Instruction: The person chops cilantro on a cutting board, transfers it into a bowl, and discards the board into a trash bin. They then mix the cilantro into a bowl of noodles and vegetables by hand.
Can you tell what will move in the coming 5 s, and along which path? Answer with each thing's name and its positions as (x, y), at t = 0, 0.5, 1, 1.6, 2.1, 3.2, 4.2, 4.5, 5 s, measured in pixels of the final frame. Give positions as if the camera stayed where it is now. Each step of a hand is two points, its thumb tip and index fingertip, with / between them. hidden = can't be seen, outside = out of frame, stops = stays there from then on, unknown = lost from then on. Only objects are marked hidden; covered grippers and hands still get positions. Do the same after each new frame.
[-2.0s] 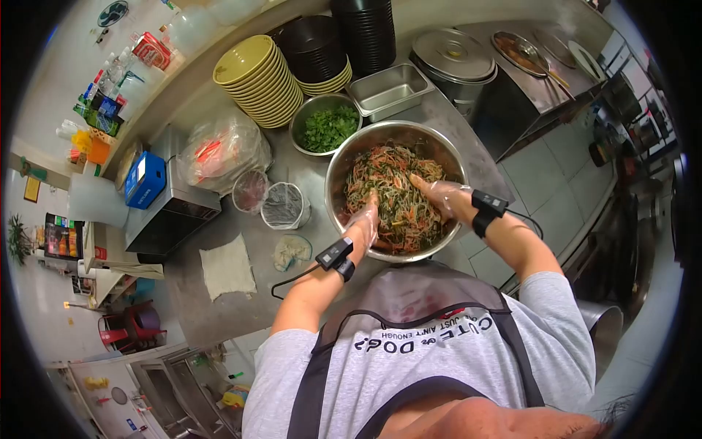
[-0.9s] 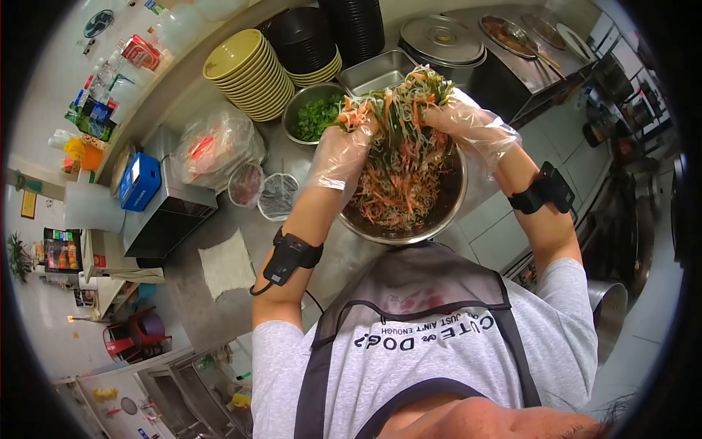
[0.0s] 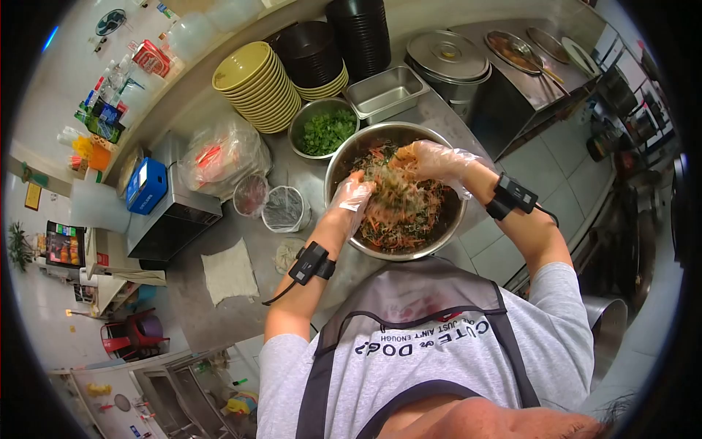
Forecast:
noodle and shredded vegetable mixture: (398, 198) (395, 198) (399, 183) (401, 196) (391, 191) (390, 161) (397, 195) (395, 182) (396, 179)
left hand: (373, 181)/(367, 173) (352, 180)/(352, 183) (383, 164)/(383, 157) (375, 193)/(374, 199) (381, 176)/(384, 178) (377, 133)/(384, 116) (343, 181)/(351, 171) (373, 150)/(378, 150) (379, 138)/(379, 126)
right hand: (408, 174)/(395, 162) (386, 158)/(381, 154) (401, 172)/(380, 155) (425, 182)/(427, 175) (395, 162)/(390, 172) (411, 123)/(395, 96) (382, 151)/(375, 155) (384, 151)/(371, 148) (404, 145)/(391, 130)

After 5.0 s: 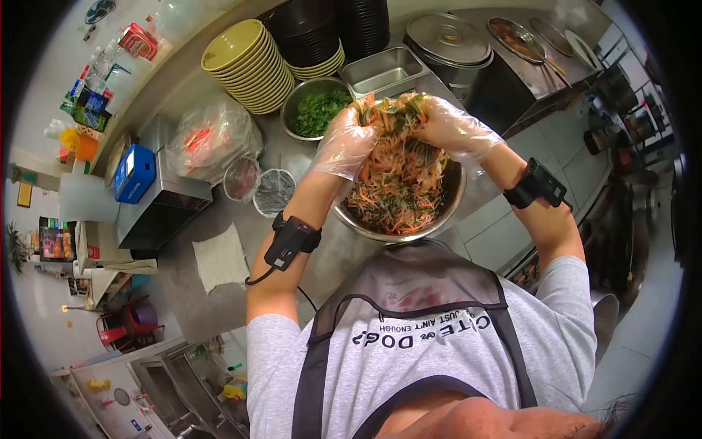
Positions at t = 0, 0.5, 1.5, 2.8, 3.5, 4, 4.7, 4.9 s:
noodle and shredded vegetable mixture: (397, 165) (399, 190) (391, 179) (396, 155) (394, 173) (395, 179) (393, 169) (396, 165)
left hand: (380, 121)/(380, 108) (389, 156)/(385, 146) (374, 162)/(379, 180) (384, 118)/(386, 102) (368, 152)/(366, 141) (369, 203)/(374, 200) (380, 183)/(383, 171) (390, 154)/(388, 142)
right hand: (407, 129)/(393, 113) (416, 170)/(405, 158) (402, 145)/(397, 157) (401, 115)/(391, 103) (408, 225)/(401, 227) (416, 169)/(415, 185) (398, 164)/(391, 153) (396, 153)/(386, 127)

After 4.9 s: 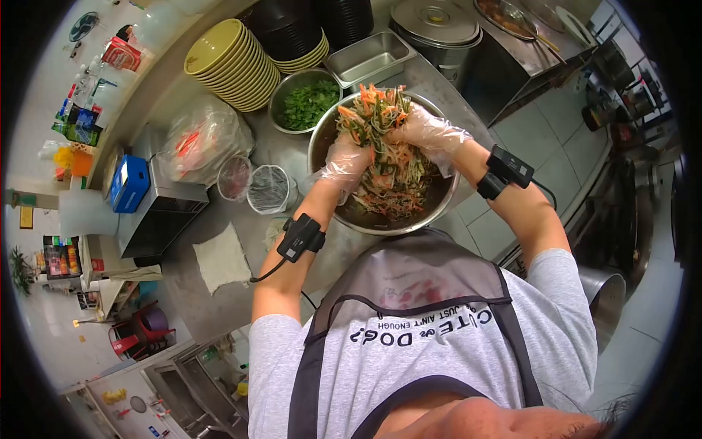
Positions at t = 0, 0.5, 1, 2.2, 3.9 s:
left hand: (377, 141)/(375, 129) (363, 125)/(350, 121) (364, 160)/(362, 170) (353, 118)/(359, 86) (351, 146)/(353, 130)
right hand: (382, 140)/(370, 113) (384, 110)/(374, 84) (416, 177)/(417, 171) (390, 100)/(371, 81) (414, 140)/(397, 129)

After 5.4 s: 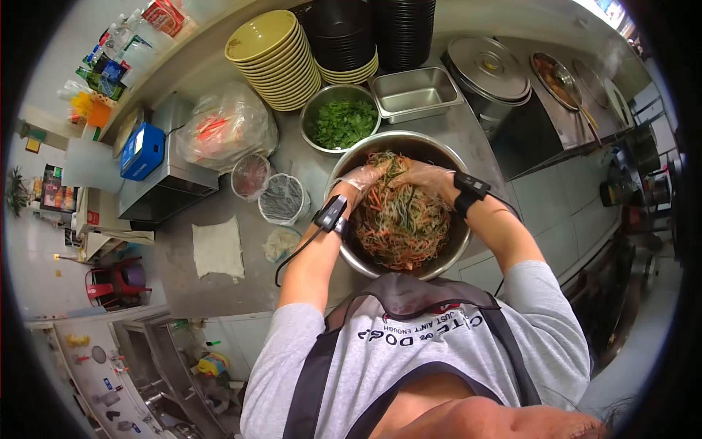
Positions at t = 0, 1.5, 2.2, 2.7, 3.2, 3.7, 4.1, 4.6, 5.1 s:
noodle and shredded vegetable mixture: (401, 214) (403, 213) (404, 210) (404, 219) (399, 207) (397, 198) (409, 199) (401, 210) (395, 219)
left hand: (386, 165)/(387, 173) (369, 200)/(362, 201) (384, 165)/(389, 169) (396, 197)/(404, 184) (364, 197)/(376, 208) (378, 198)/(385, 191) (391, 178)/(393, 155) (404, 168)/(409, 152) (374, 190)/(390, 191)
right hand: (393, 185)/(388, 174) (384, 221)/(372, 206) (394, 185)/(383, 171) (430, 206)/(415, 195) (418, 187)/(421, 197) (424, 183)/(415, 183) (428, 179)/(420, 153) (428, 181)/(407, 153) (411, 211)/(412, 200)

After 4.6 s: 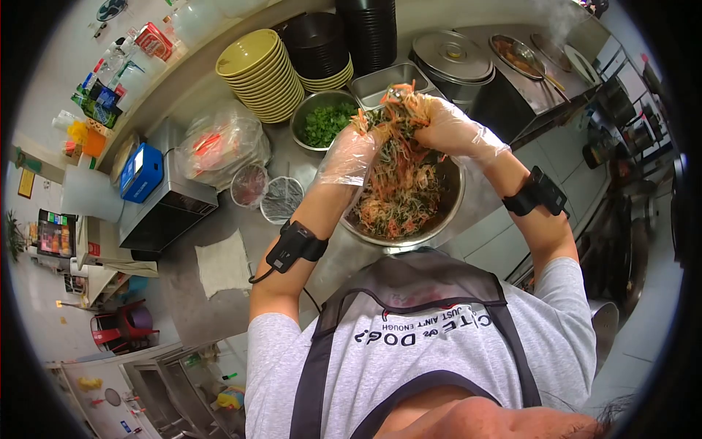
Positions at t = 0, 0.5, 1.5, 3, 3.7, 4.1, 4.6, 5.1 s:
noodle and shredded vegetable mixture: (398, 165) (394, 187) (396, 177) (392, 185) (396, 166) (396, 173) (394, 184) (398, 177)
left hand: (394, 124)/(395, 115) (371, 162)/(384, 165) (383, 163)/(381, 157) (346, 161)/(356, 177) (384, 138)/(388, 136) (383, 165)/(386, 156) (368, 189)/(350, 186) (363, 167)/(363, 158)
right hand: (416, 134)/(393, 116) (407, 175)/(406, 168) (408, 153)/(397, 148) (400, 153)/(395, 145) (395, 143)/(384, 138) (423, 154)/(400, 142) (373, 144)/(372, 142) (415, 183)/(392, 190)

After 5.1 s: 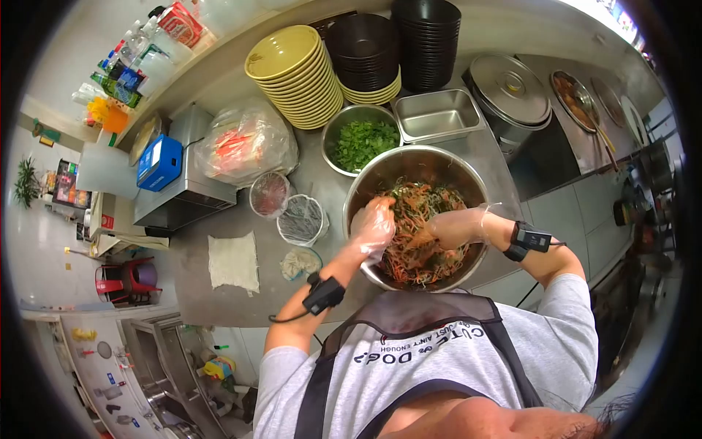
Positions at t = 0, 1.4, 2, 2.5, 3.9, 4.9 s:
left hand: (389, 212)/(391, 200) (356, 234)/(361, 216) (406, 194)/(406, 182) (402, 229)/(403, 223) (410, 201)/(418, 208) (400, 223)/(406, 224)
right hand: (438, 246)/(413, 246) (418, 202)/(427, 186) (419, 210)/(407, 184) (431, 269)/(415, 251) (435, 195)/(423, 200) (441, 235)/(453, 235)

